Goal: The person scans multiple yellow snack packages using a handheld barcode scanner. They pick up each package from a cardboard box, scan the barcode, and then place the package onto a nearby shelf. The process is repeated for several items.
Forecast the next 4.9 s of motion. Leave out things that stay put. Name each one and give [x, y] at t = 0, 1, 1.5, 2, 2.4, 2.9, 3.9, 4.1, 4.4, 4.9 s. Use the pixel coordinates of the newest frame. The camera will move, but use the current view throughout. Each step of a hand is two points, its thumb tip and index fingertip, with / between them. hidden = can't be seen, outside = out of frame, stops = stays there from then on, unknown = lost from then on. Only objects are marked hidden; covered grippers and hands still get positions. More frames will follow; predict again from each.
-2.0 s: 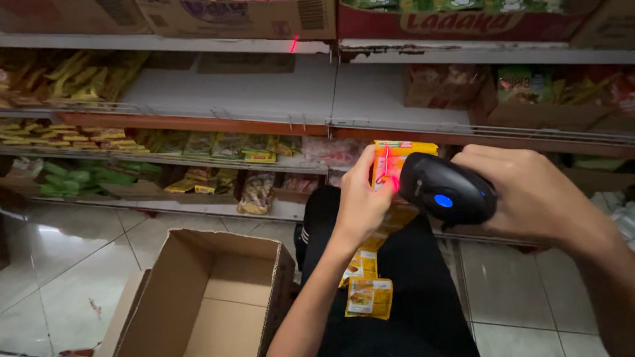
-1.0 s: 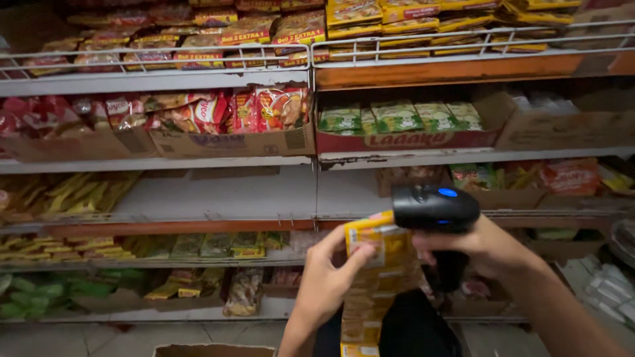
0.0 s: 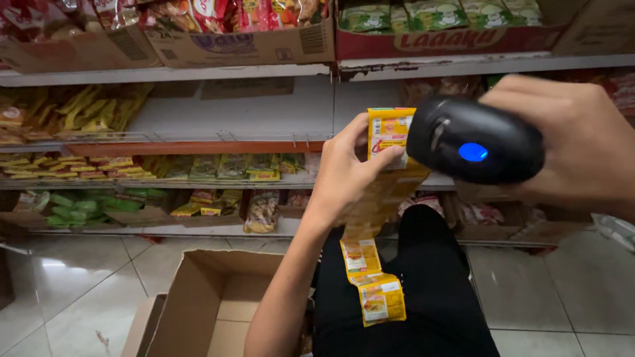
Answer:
strip of yellow seasoning sachets: [377, 203] [379, 207] [384, 204] [391, 203] [390, 205] [394, 202] [408, 204] [411, 203] [409, 205] [406, 201]
black handheld barcode scanner: [474, 142] [460, 178] [464, 183] [489, 131] [474, 175] [479, 182] [484, 172] [483, 183] [478, 194] [479, 162]
left hand: [398, 149]/[391, 119] [402, 169]/[393, 150] [395, 169]/[389, 146] [404, 175]/[393, 148] [398, 170]/[387, 147] [398, 166]/[389, 143] [417, 171]/[411, 156] [413, 176]/[405, 157] [414, 178]/[405, 158] [413, 185]/[408, 144]
right hand: [478, 183]/[472, 116] [480, 206]/[463, 162] [451, 219]/[442, 170] [457, 167]/[436, 142] [489, 214]/[461, 161] [482, 225]/[460, 169] [491, 205]/[485, 162] [494, 220]/[480, 169] [495, 225]/[480, 176] [457, 194]/[447, 171]

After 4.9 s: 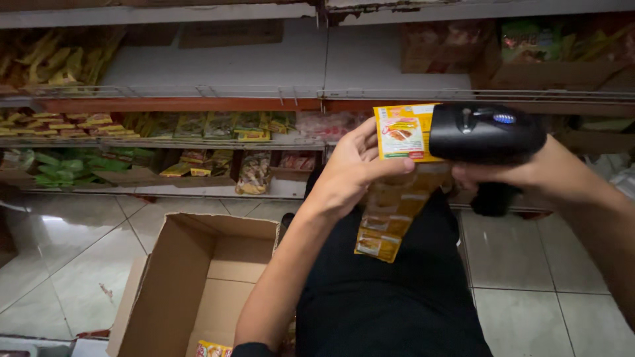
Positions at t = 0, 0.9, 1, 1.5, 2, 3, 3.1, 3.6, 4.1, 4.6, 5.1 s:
strip of yellow seasoning sachets: [402, 183] [395, 182] [394, 182] [395, 179] [393, 163] [407, 154] [407, 155] [404, 149] [422, 168] [406, 165] [405, 167]
black handheld barcode scanner: [486, 139] [468, 145] [461, 151] [462, 160] [461, 171] [486, 153] [484, 155] [474, 158] [497, 119] [475, 156] [479, 170]
left hand: [409, 168]/[407, 119] [405, 149]/[403, 126] [403, 150]/[402, 132] [405, 153]/[404, 127] [384, 137]/[393, 119] [402, 141]/[401, 126] [402, 141]/[402, 127] [397, 133]/[399, 116] [411, 158]/[412, 141] [404, 143]/[401, 129] [405, 151]/[400, 130]
right hand: [459, 176]/[450, 149] [465, 174]/[472, 129] [458, 175]/[467, 134] [462, 191]/[465, 143] [448, 210]/[434, 170] [496, 184]/[488, 134] [501, 190]/[489, 137] [469, 198]/[452, 136] [472, 158]/[465, 145] [489, 189]/[479, 147] [487, 199]/[483, 148]

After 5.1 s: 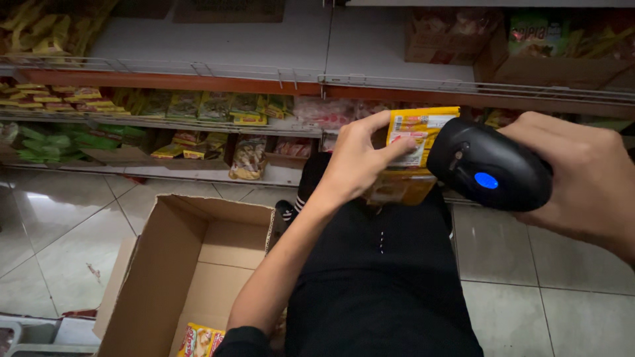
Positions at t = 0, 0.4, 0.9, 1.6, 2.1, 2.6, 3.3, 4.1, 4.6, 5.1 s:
strip of yellow seasoning sachets: [412, 159] [431, 136] [429, 141] [426, 137] [417, 151] [423, 117] [385, 166] [409, 138] [423, 112] [431, 106]
black handheld barcode scanner: [489, 166] [522, 136] [498, 117] [513, 156] [517, 125] [553, 78] [442, 152] [486, 118] [530, 74] [532, 62]
left hand: [413, 143]/[409, 121] [428, 144]/[430, 103] [429, 133]/[424, 111] [423, 143]/[417, 120] [374, 144]/[391, 138] [375, 175]/[375, 169] [375, 144]/[381, 147] [409, 109]/[404, 105] [430, 69]/[430, 55] [439, 50]/[440, 44]
right hand: [495, 195]/[495, 142] [492, 179]/[472, 142] [495, 158]/[491, 106] [523, 207]/[508, 133] [480, 158]/[462, 135] [517, 84]/[512, 61] [425, 168]/[418, 150] [459, 143]/[444, 123] [489, 99]/[493, 54] [478, 77]/[494, 53]

